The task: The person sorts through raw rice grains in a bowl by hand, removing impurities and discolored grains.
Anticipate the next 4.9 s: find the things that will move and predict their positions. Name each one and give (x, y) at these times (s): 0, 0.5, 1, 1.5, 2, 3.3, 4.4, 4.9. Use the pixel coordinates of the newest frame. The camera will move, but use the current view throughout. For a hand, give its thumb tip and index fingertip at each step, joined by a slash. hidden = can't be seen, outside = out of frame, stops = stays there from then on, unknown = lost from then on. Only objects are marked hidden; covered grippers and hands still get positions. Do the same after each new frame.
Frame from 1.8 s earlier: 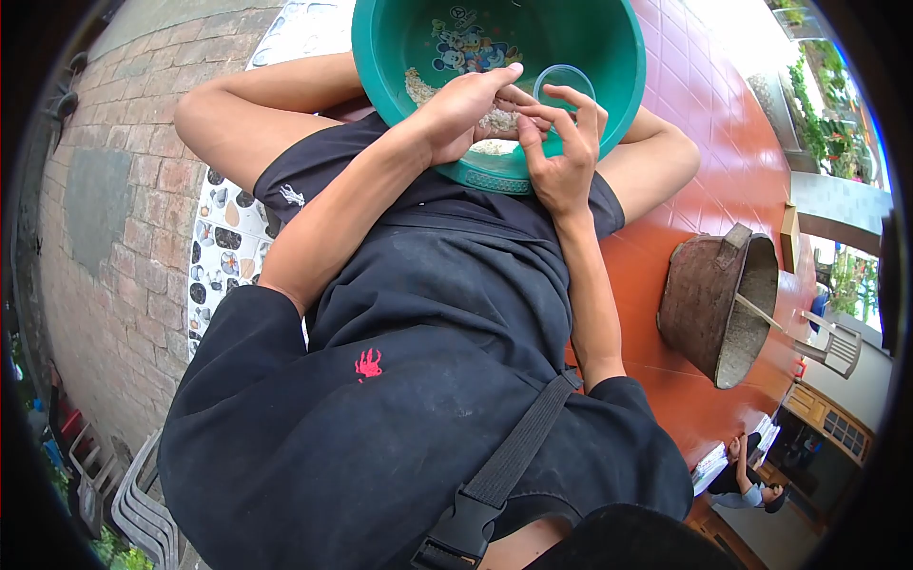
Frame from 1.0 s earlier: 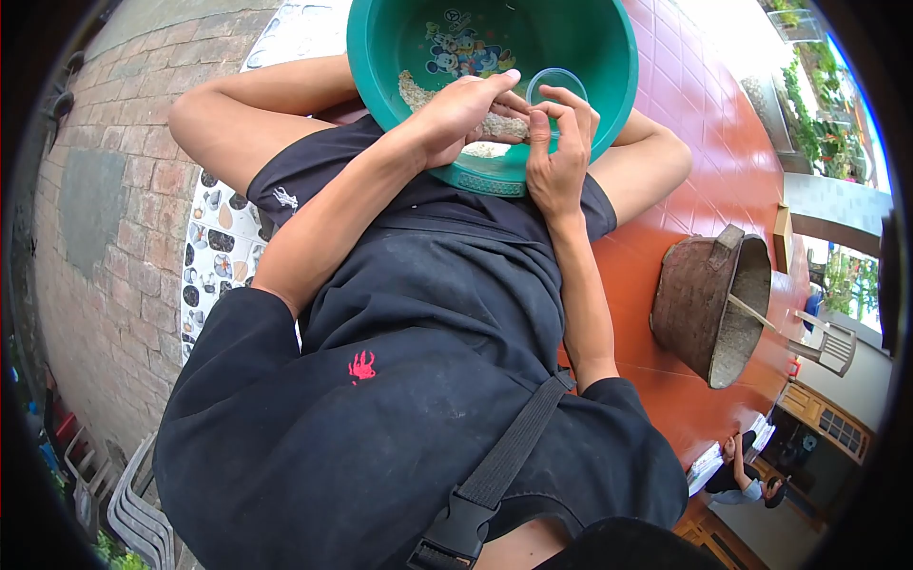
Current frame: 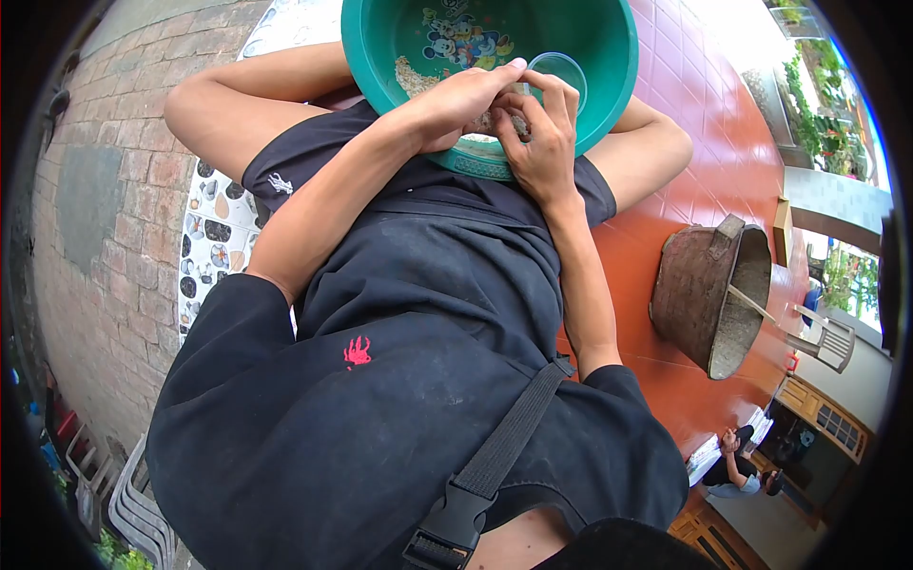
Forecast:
handful of rice grains: (485, 123) (484, 123) (482, 121) (482, 122) (496, 116) (486, 108) stops
left hand: (525, 62)/(529, 105) (525, 62)/(530, 106) (522, 61)/(526, 100) (524, 64)/(528, 107) (514, 56)/(531, 103) (509, 53)/(521, 88) (510, 52)/(524, 89) (501, 45)/(524, 82)
right hand: (498, 113)/(503, 101) (495, 115)/(503, 103) (496, 113)/(501, 100) (499, 112)/(502, 101) (541, 101)/(543, 98) (501, 110)/(508, 102) (514, 106)/(515, 100) (516, 100)/(547, 66)

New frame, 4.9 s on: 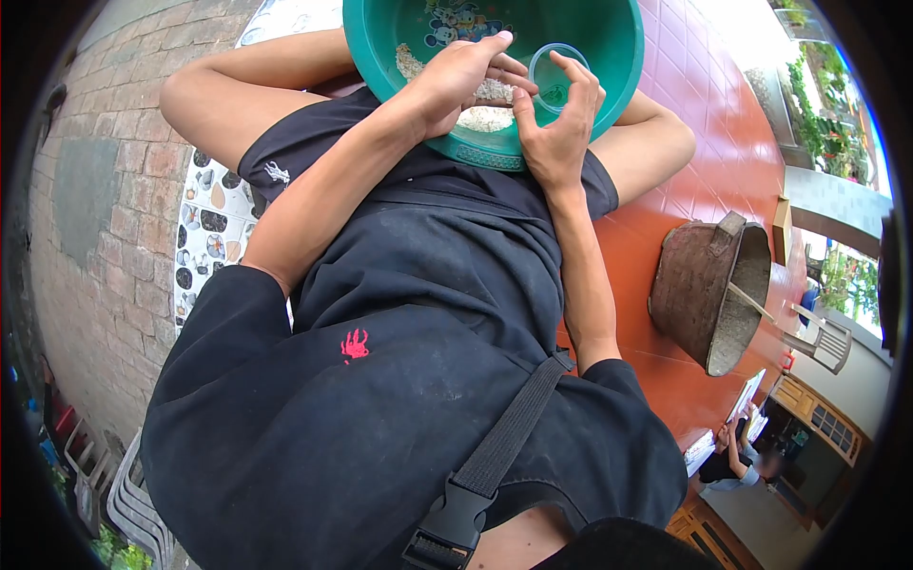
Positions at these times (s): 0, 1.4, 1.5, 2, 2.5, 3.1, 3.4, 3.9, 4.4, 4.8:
handful of rice grains: hidden hidden hidden hidden hidden hidden (469, 92) (466, 51) (463, 60) (465, 64)
left hand: (506, 33)/(528, 71) (514, 41)/(529, 72) (507, 33)/(521, 62) (466, 42)/(445, 37) (454, 73)/(441, 84) (498, 98)/(485, 96) (491, 101)/(471, 94) (478, 19)/(490, 31) (444, 25)/(493, 25) (461, 26)/(506, 28)
right hand: (520, 89)/(552, 56) (501, 97)/(532, 58) (527, 84)/(571, 54) (510, 94)/(548, 51) (518, 93)/(545, 55) (524, 90)/(538, 53) (524, 87)/(538, 56) (527, 89)/(539, 56) (504, 87)/(507, 60) (478, 65)/(485, 42)

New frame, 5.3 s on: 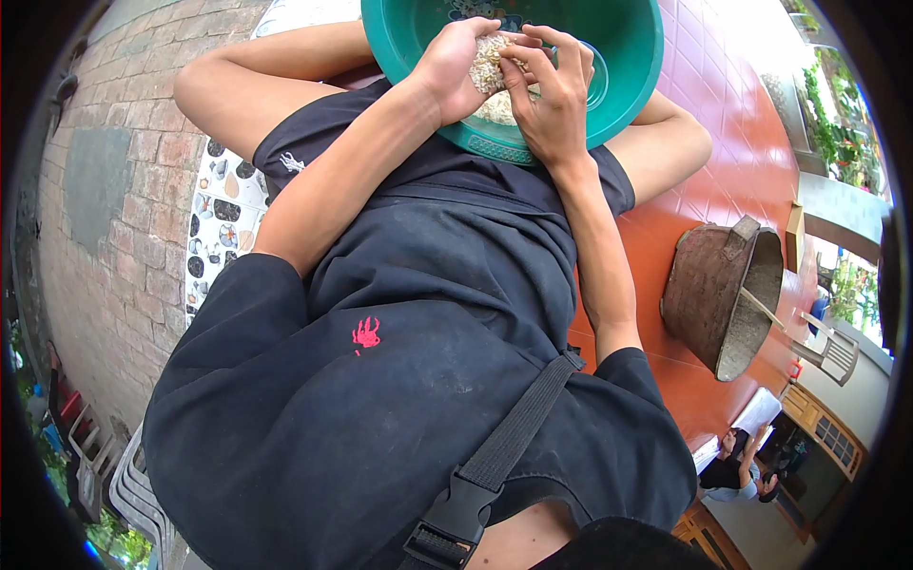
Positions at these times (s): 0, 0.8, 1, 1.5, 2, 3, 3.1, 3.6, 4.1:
right hand: (504, 63)/(506, 52) (506, 67)/(514, 47) (507, 67)/(512, 54) (590, 58)/(589, 50) (551, 61)/(552, 46) (516, 66)/(520, 58) (521, 65)/(525, 56) (568, 55)/(558, 51) (595, 60)/(581, 50)

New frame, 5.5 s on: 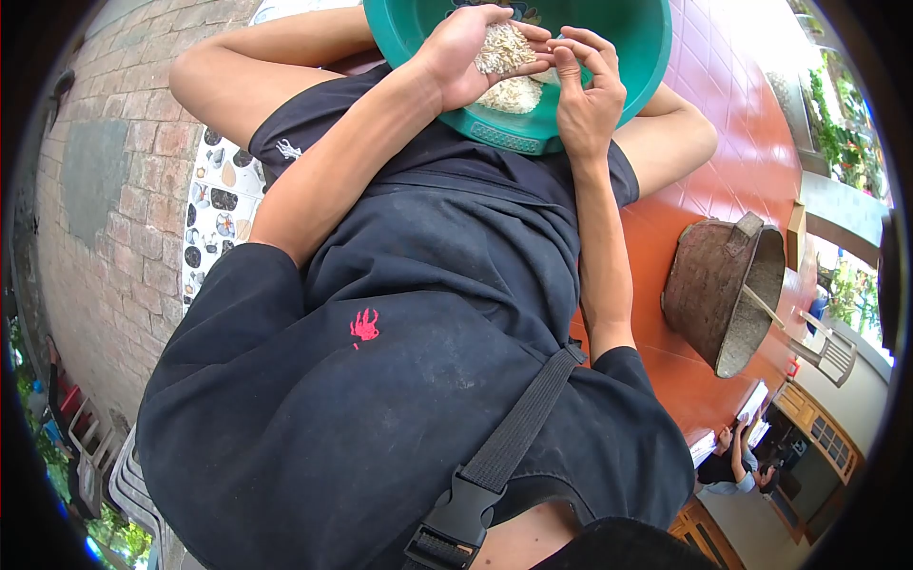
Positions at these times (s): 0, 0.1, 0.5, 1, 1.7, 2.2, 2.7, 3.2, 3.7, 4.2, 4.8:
right hand: (554, 46)/(550, 44) (557, 45)/(552, 44) (609, 51)/(595, 40) (540, 59)/(543, 43) (522, 60)/(528, 54) (554, 45)/(551, 44) (611, 53)/(604, 41) (515, 64)/(525, 45) (500, 67)/(510, 45) (534, 55)/(537, 50) (598, 50)/(599, 48)

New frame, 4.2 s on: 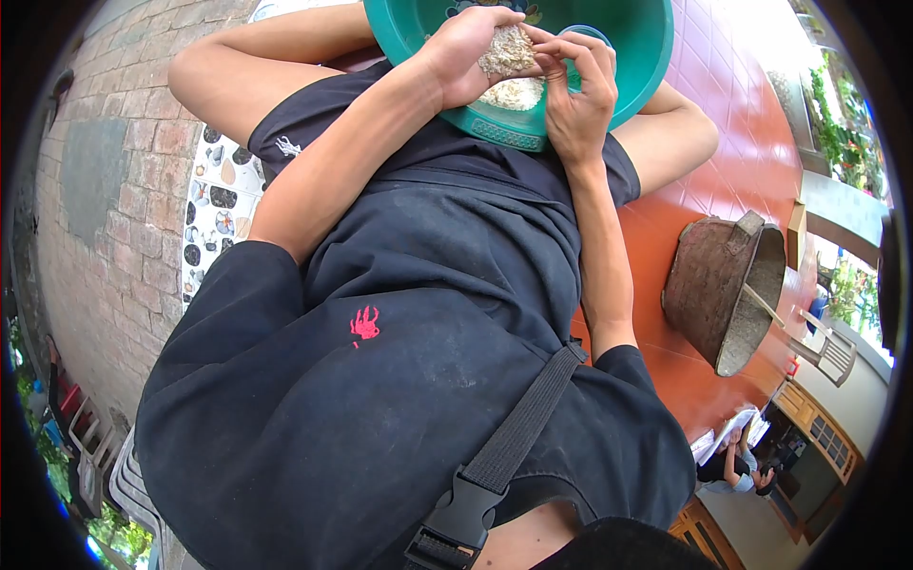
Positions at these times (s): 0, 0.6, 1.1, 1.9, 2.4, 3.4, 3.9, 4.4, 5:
right hand: (535, 52)/(539, 47) (600, 47)/(600, 46) (523, 59)/(531, 39) (538, 52)/(539, 48) (567, 48)/(561, 41) (526, 53)/(532, 43) (552, 50)/(551, 43) (578, 54)/(586, 39) (521, 56)/(530, 46)

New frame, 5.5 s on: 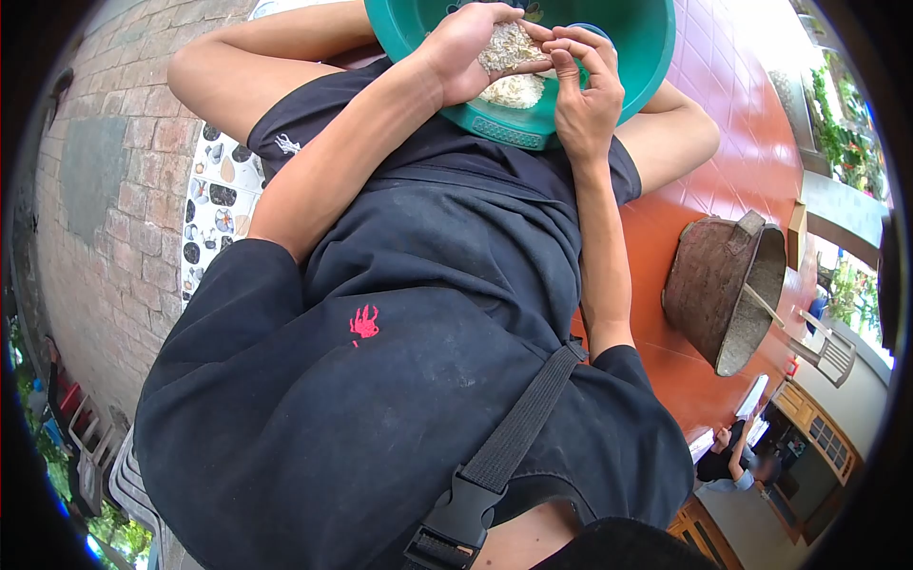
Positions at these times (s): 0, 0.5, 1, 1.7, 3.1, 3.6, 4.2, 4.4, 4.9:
right hand: (549, 46)/(545, 44) (585, 44)/(580, 40) (524, 52)/(538, 41) (545, 45)/(544, 40) (606, 50)/(614, 44) (537, 48)/(546, 36) (532, 49)/(535, 42) (551, 47)/(552, 41) (555, 47)/(559, 41)

